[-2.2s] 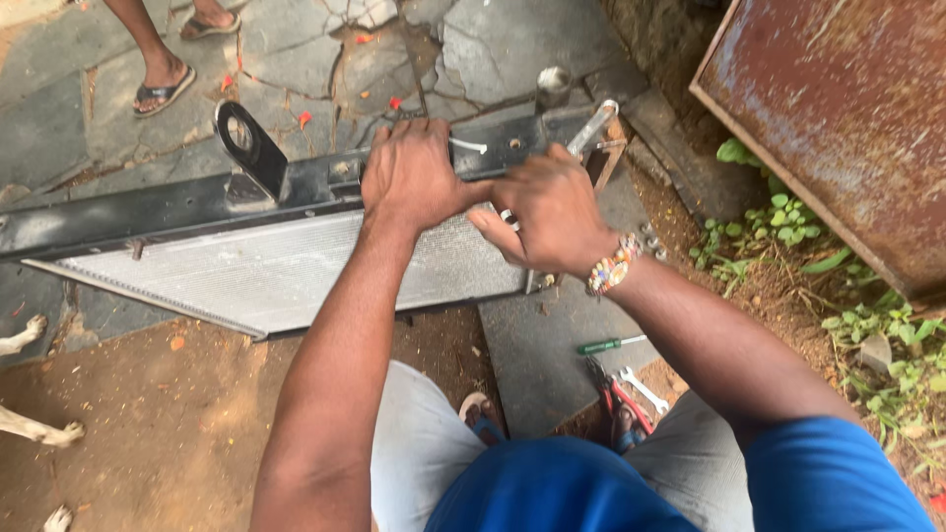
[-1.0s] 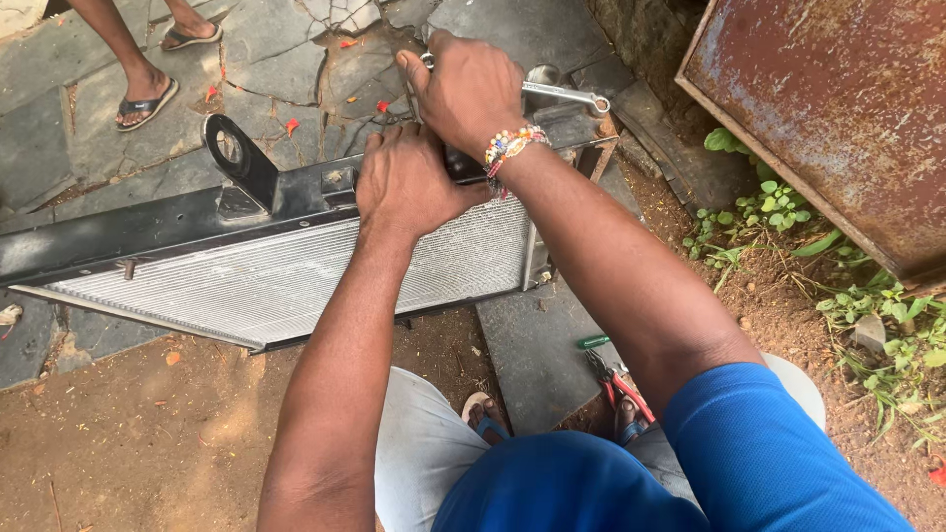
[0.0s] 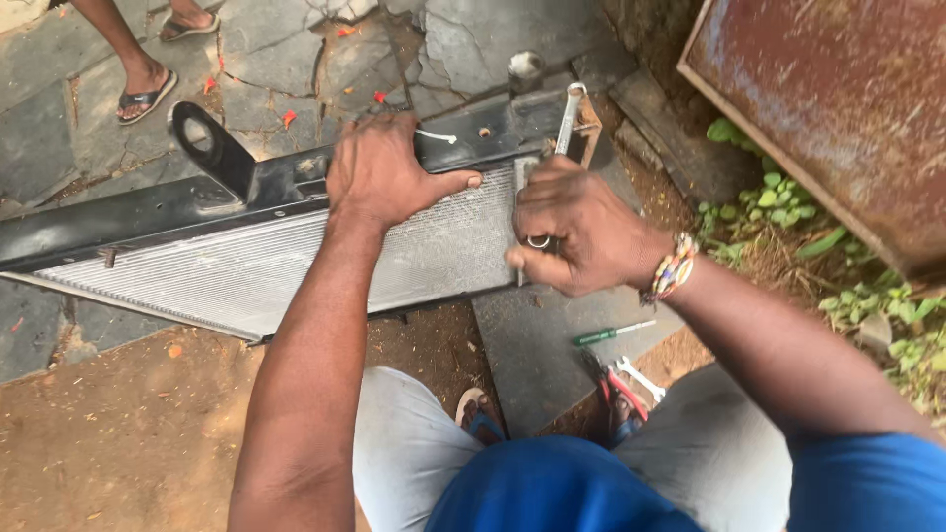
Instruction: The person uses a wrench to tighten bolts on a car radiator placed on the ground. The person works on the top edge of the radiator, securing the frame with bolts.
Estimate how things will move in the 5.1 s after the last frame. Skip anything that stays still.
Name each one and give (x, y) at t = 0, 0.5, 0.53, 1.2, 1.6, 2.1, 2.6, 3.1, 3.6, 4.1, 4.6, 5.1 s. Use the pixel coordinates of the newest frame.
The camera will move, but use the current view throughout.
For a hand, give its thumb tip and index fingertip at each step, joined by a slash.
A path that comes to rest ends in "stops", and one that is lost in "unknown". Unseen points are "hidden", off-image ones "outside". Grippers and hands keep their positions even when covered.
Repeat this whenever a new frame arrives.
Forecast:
silver ring wrench: (562, 148) (560, 130) (561, 125) (562, 91) (563, 69) (515, 70) (505, 100) (550, 161) (565, 148) (556, 139) (519, 96) (515, 104)
left hand: (480, 184)/(410, 135) (482, 182)/(411, 142) (482, 181)/(411, 138) (481, 184)/(410, 146) (484, 185)/(412, 135) (482, 185)/(416, 129) (459, 173)/(419, 127) (472, 197)/(408, 138) (475, 192)/(411, 134) (478, 192)/(413, 135) (468, 189)/(412, 139) (462, 182)/(412, 124)
right hand: (518, 248)/(554, 242) (513, 230)/(539, 212) (508, 228)/(535, 211) (622, 65)/(600, 95) (420, 57)/(460, 86) (368, 58)/(428, 72) (381, 114)/(417, 134) (463, 249)/(498, 247) (509, 259)/(540, 237) (468, 238)/(501, 212) (375, 112)/(436, 127) (383, 106)/(419, 122)

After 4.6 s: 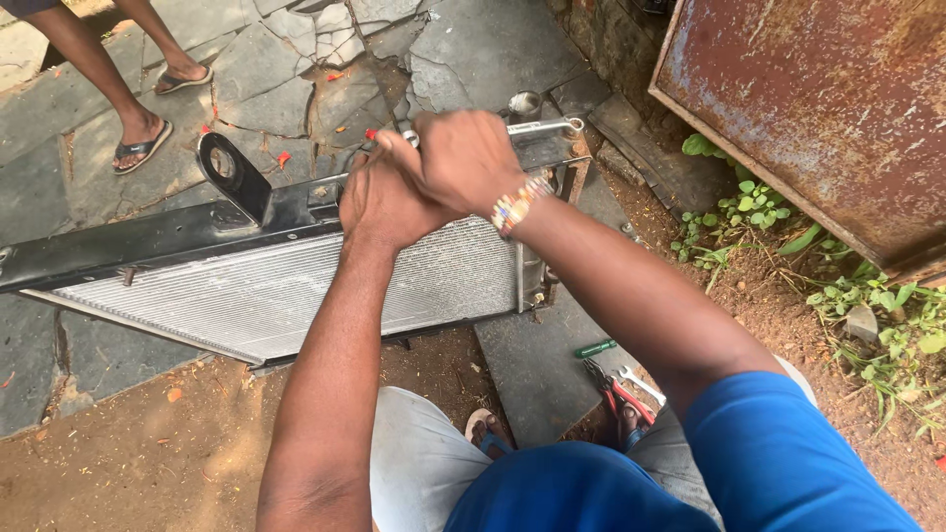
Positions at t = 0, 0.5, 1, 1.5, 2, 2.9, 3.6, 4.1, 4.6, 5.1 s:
silver ring wrench: (514, 130) (510, 137) (539, 180) (561, 184) (544, 161) (517, 140) (572, 203) (572, 185) (526, 161) (512, 135)
left hand: (468, 215)/(415, 171) (463, 208)/(415, 157) (462, 216)/(418, 167) (480, 222)/(416, 166) (464, 215)/(416, 168) (462, 211)/(423, 167) (479, 230)/(413, 175) (482, 223)/(418, 170) (445, 198)/(423, 168) (473, 217)/(421, 172)
right hand: (385, 145)/(439, 158) (391, 140)/(423, 154) (451, 248)/(479, 249) (511, 275)/(541, 263) (440, 236)/(483, 222) (396, 142)/(432, 158) (538, 284)/(573, 296) (531, 265)/(565, 270) (405, 210)/(446, 199) (380, 123)/(424, 139)

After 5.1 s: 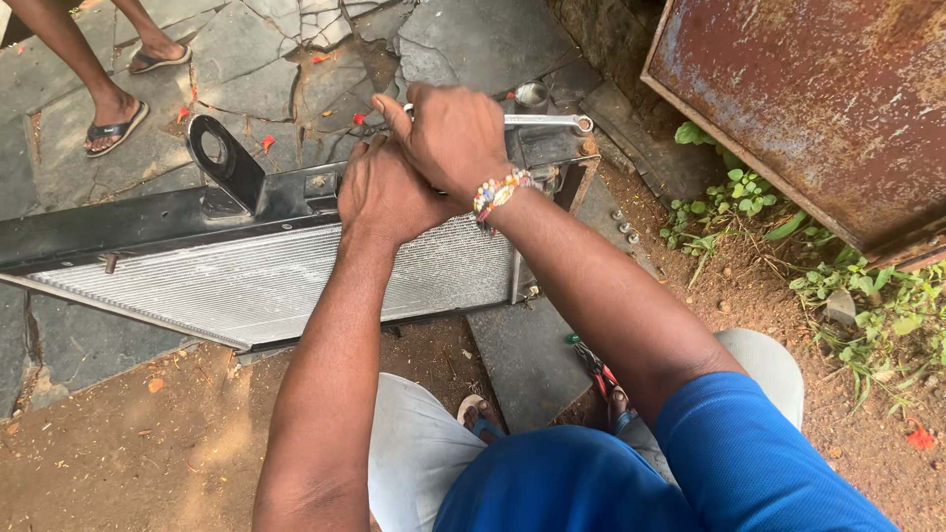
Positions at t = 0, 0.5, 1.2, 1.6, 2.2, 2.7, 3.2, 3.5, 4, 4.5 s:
silver ring wrench: (511, 120) (521, 157) (570, 177) (564, 166) (583, 180) (521, 144) (509, 126) (523, 151) (574, 203) (541, 193)
left hand: (472, 203)/(419, 157) (415, 191)/(417, 156) (479, 214)/(410, 155) (475, 213)/(410, 165) (482, 216)/(413, 157) (453, 196)/(408, 164) (475, 210)/(414, 155) (457, 204)/(410, 150) (475, 209)/(411, 146) (483, 212)/(416, 156)
right hand: (378, 106)/(422, 123) (417, 197)/(441, 204) (523, 276)/(553, 262) (499, 269)/(527, 252) (520, 282)/(547, 260) (374, 146)/(430, 149) (381, 94)/(420, 107) (400, 152)/(429, 168) (520, 313)/(549, 304) (455, 265)/(480, 259)

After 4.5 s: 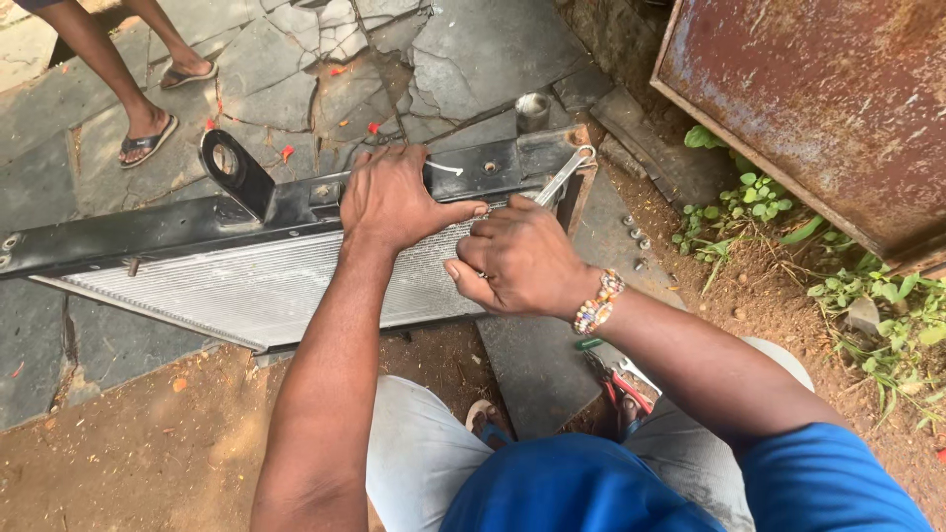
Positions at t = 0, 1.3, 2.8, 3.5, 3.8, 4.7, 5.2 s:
silver ring wrench: (541, 198) (510, 120) (575, 195) (565, 175) (549, 178) (512, 139) (518, 157)
left hand: (486, 217)/(421, 162) (481, 215)/(423, 159) (481, 225)/(419, 166) (486, 218)/(421, 166) (485, 217)/(425, 165) (478, 216)/(427, 170) (460, 209)/(422, 167)
right hand: (456, 268)/(481, 263) (387, 104)/(425, 104) (537, 295)/(557, 296) (505, 260)/(536, 258) (464, 259)/(493, 260) (384, 126)/(427, 128) (402, 158)/(428, 163)

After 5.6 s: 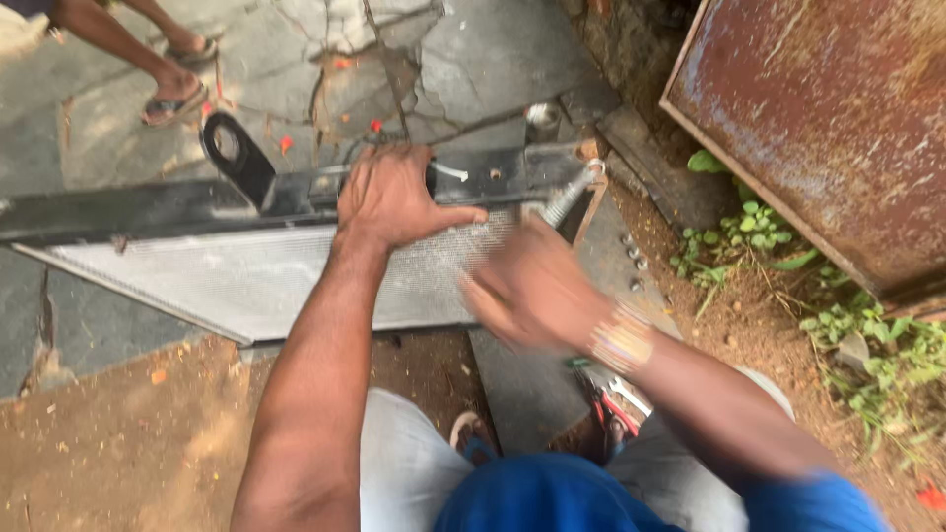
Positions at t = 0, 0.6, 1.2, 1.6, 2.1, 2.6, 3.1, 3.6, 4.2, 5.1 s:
silver ring wrench: (554, 213) (545, 200) (541, 143) (523, 121) (527, 148) (573, 207) (574, 194) (568, 175) (529, 171) (534, 174)
left hand: (481, 224)/(423, 158) (486, 216)/(428, 162) (469, 205)/(431, 174) (490, 218)/(430, 163) (459, 218)/(422, 166) (482, 230)/(421, 160) (485, 227)/(423, 161) (482, 223)/(427, 167) (449, 201)/(431, 150) (436, 200)/(430, 163)
right hand: (453, 272)/(466, 264) (451, 276)/(487, 266) (412, 153)/(455, 161) (396, 96)/(442, 113) (408, 155)/(438, 169) (546, 303)/(572, 300) (512, 287)/(537, 277) (484, 235)/(501, 239) (383, 197)/(436, 187) (408, 193)/(425, 179)

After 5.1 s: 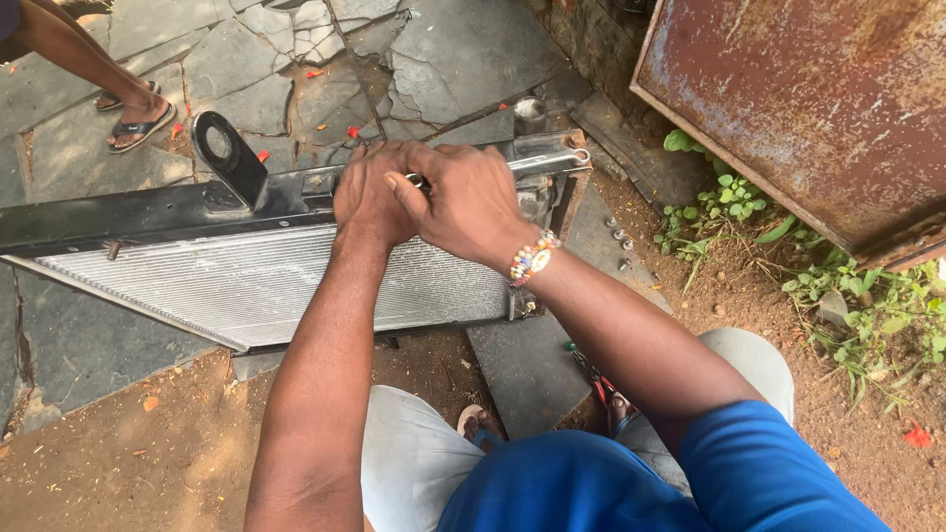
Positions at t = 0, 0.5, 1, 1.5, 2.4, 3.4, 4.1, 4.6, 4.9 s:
silver ring wrench: (517, 164) (523, 202) (569, 225) (544, 214) (564, 201) (503, 142) (512, 185) (582, 198) (569, 192)
left hand: (422, 198)/(414, 162) (472, 217)/(413, 155) (470, 224)/(409, 155) (474, 224)/(407, 163) (478, 226)/(410, 163) (462, 215)/(411, 164) (427, 206)/(413, 168) (473, 229)/(409, 159) (475, 228)/(406, 159)
right hand: (396, 189)/(411, 176) (438, 268)/(461, 266) (546, 336)/(566, 319) (469, 307)/(508, 287) (513, 290)/(538, 289) (373, 138)/(417, 149) (415, 229)/(443, 238) (561, 297)/(588, 295) (519, 281)/(545, 281)

